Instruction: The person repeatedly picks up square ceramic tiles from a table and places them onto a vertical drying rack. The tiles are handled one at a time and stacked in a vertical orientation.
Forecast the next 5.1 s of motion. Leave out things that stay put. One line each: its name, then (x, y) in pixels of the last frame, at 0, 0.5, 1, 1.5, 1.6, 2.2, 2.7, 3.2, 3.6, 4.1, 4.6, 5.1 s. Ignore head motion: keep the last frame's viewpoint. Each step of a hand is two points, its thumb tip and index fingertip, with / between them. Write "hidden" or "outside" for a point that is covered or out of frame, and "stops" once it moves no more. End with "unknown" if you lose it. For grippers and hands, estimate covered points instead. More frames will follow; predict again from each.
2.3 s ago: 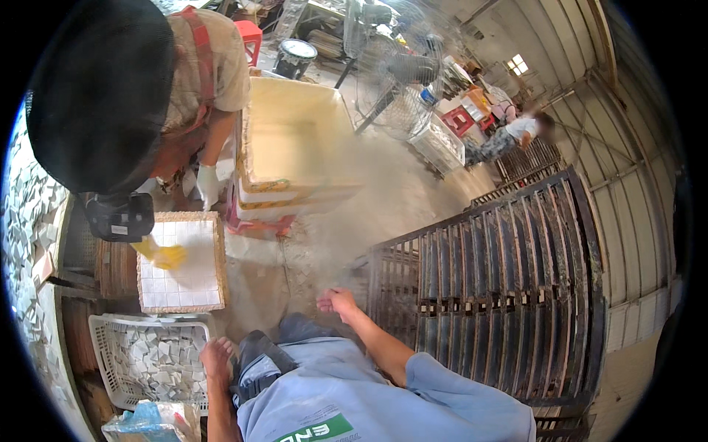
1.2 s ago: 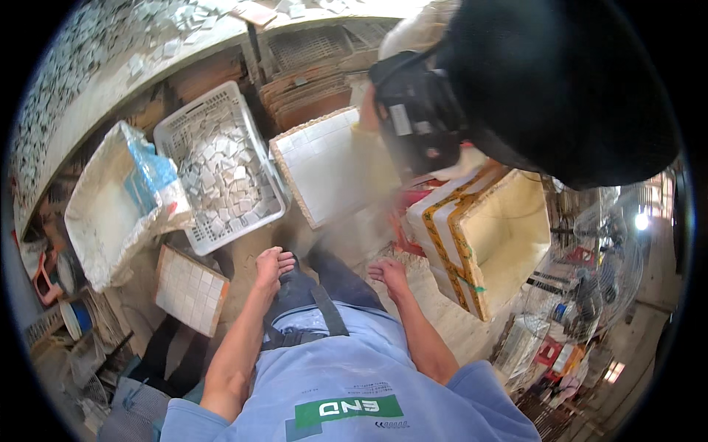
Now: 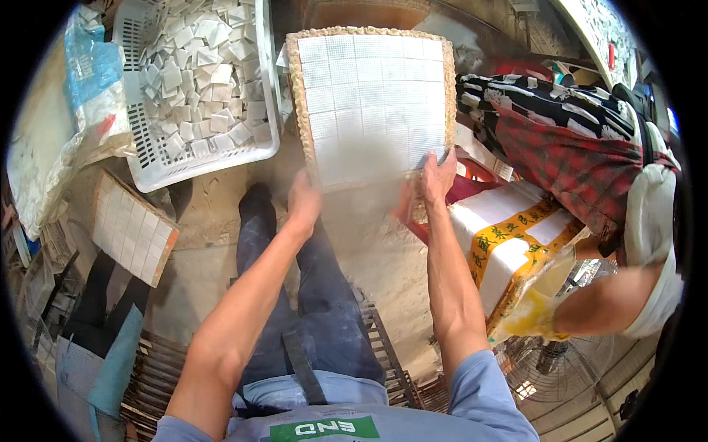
square board of white mosaic tiles: (373, 107) (372, 107) (376, 116) (344, 207) (341, 242) (341, 330) (356, 345) (362, 353) (368, 357) (357, 359) (365, 361) (366, 362)
left hand: (320, 185)/(313, 172) (311, 184)/(302, 173) (303, 158)/(312, 159) (228, 224)/(246, 218) (228, 241)/(244, 241) (345, 298)/(324, 290) (391, 321)/(383, 306) (399, 338)/(389, 325) (396, 344)/(389, 335) (383, 348)/(384, 344) (387, 346)/(379, 345) (384, 347)/(379, 345)
right hand: (435, 154)/(453, 148) (439, 157)/(449, 159) (470, 144)/(449, 145) (415, 264)/(399, 256) (394, 299)/(378, 288) (299, 368)/(289, 357) (297, 365)/(296, 351) (301, 355)/(303, 341) (317, 362)/(317, 352) (308, 363)/(308, 358) stops

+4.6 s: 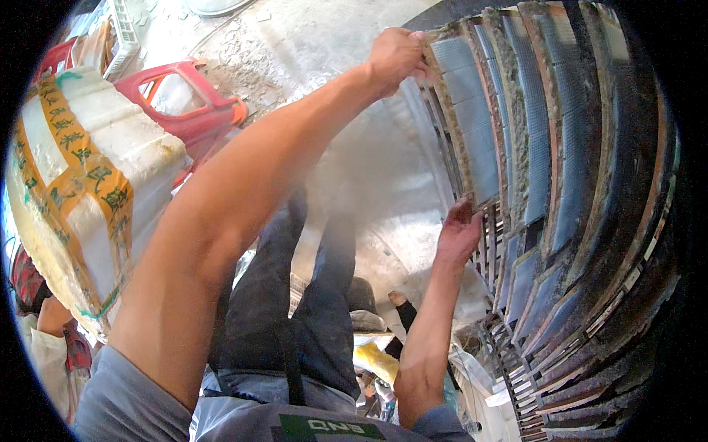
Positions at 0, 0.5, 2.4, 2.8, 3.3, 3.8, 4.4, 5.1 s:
square board of white mosaic tiles: (466, 119) (470, 109) (475, 144) hidden hidden hidden hidden hidden
left hand: (422, 36)/(428, 56) (434, 35)/(434, 49) (365, 194)/(350, 171) (264, 329)/(275, 317) (260, 355)/(270, 347) (256, 373)/(259, 366) (258, 375)/(261, 366) (253, 373)/(258, 364)
right hand: (478, 212)/(472, 199) (497, 202)/(486, 188) (446, 221)/(428, 214) (386, 263)/(379, 262) (351, 264)/(341, 263) (291, 291)/(291, 287) (311, 311)/(315, 304) (359, 331)/(363, 324)

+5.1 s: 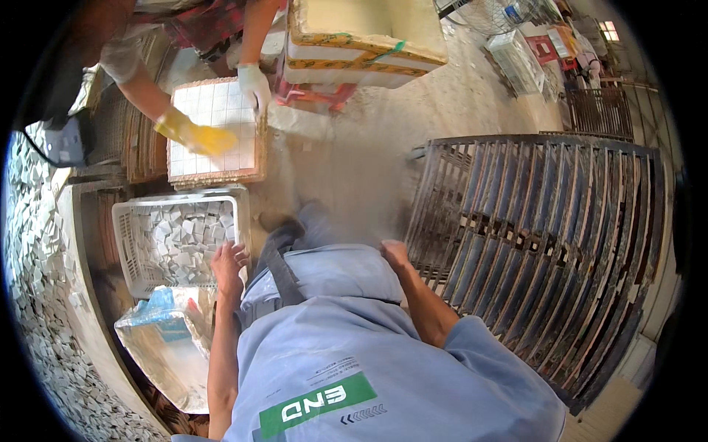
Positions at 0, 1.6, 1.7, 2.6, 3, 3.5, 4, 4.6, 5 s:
left hand: (228, 243)/(234, 242) (231, 251)/(238, 250) (230, 251)/(238, 250) (232, 252)/(239, 251) (231, 253)/(239, 252) (231, 254)/(237, 252) (230, 253)/(237, 252) (239, 245)/(245, 243) (241, 220)/(245, 221)
right hand: (382, 242)/(379, 244) (384, 246)/(382, 249) (384, 245)/(382, 249) (384, 246)/(382, 248) (384, 246)/(381, 248) (382, 247)/(379, 247) (384, 248)/(380, 252) (398, 224)/(395, 225) (309, 141)/(312, 129)

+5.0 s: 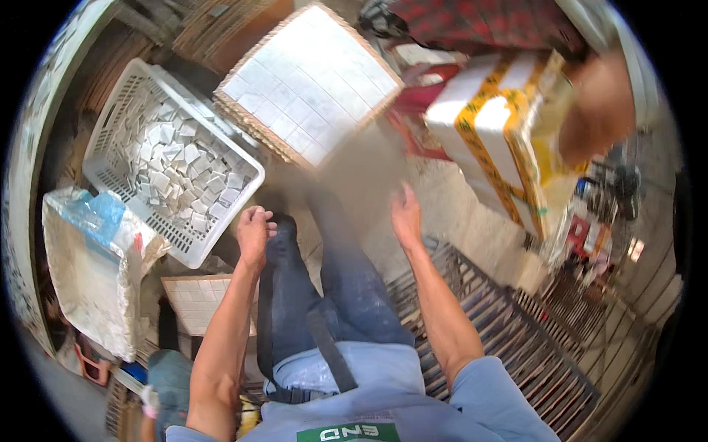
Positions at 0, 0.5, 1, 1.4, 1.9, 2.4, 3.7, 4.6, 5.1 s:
square board of white mosaic tiles: (309, 86) (302, 89) (302, 91) (310, 90) (306, 85) (307, 89) (303, 106) (286, 117) (327, 248)
left hand: (262, 208)/(263, 208) (311, 164)/(306, 166) (315, 165)/(308, 167) (313, 161)/(305, 169) (305, 158)/(295, 163) (223, 101)/(219, 97) (325, 178)/(316, 178) (236, 208)/(250, 196) (224, 257)/(242, 256)
right hand: (396, 195)/(404, 183) (384, 73)/(395, 66) (387, 71)/(395, 65) (393, 74)/(397, 67) (384, 69)/(390, 59) (216, 90)/(220, 88) (366, 68)/(377, 58) (392, 70)/(390, 87) (402, 283)/(385, 286)

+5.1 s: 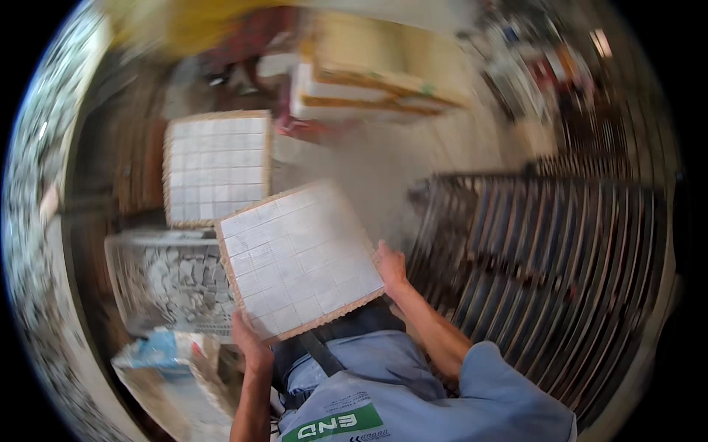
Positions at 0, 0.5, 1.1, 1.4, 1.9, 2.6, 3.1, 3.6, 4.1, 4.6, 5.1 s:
square board of white mosaic tiles: (301, 261) (387, 277) (422, 284) (428, 292) (436, 293) (443, 296) (442, 298) (439, 298) hidden hidden hidden
left hand: (237, 312)/(250, 305) (343, 250)/(339, 264) (426, 239)/(407, 243) (436, 246)/(419, 250) (450, 255)/(443, 252) (456, 262)/(449, 264) (463, 260)/(456, 266) (461, 259)/(454, 267) (426, 255)/(414, 256) (315, 234)/(311, 237) (264, 266)/(264, 264)
right hand: (384, 244)/(378, 255) (413, 325)/(398, 324) (395, 344)/(390, 333) (399, 346)/(394, 335) (422, 346)/(419, 334) (422, 339)/(420, 333) (430, 335)/(430, 330) (429, 336)/(429, 331) (383, 337)/(380, 332) (403, 303)/(397, 301) (431, 265)/(425, 264)

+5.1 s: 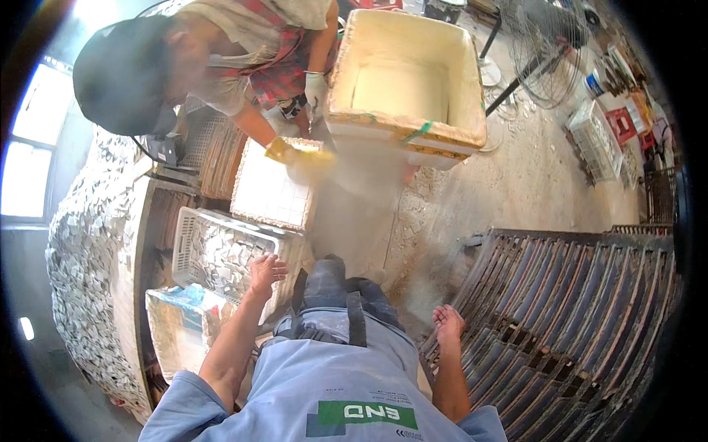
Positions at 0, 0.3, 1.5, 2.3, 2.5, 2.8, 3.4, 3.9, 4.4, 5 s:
square board of white mosaic tiles: (277, 183) (277, 183) (282, 184) (277, 190) (273, 190) (274, 198) (360, 269) (418, 273) (449, 265) (476, 264)
left hand: (275, 256)/(279, 257) (266, 253)/(270, 254) (294, 233)/(304, 237) (286, 234)/(295, 239) (273, 237)/(286, 236) (249, 250)/(261, 246) (291, 276)/(301, 285) (379, 233)/(369, 246) (454, 210)/(437, 215) (498, 214)/(483, 217)
right hand: (450, 309)/(445, 307) (435, 304)/(431, 302) (318, 156)/(324, 140) (311, 144)/(324, 152) (302, 136)/(308, 153) (320, 148)/(321, 160) (423, 288)/(416, 298) (436, 338)/(424, 337) (434, 319)/(428, 309) (457, 308)/(455, 301)

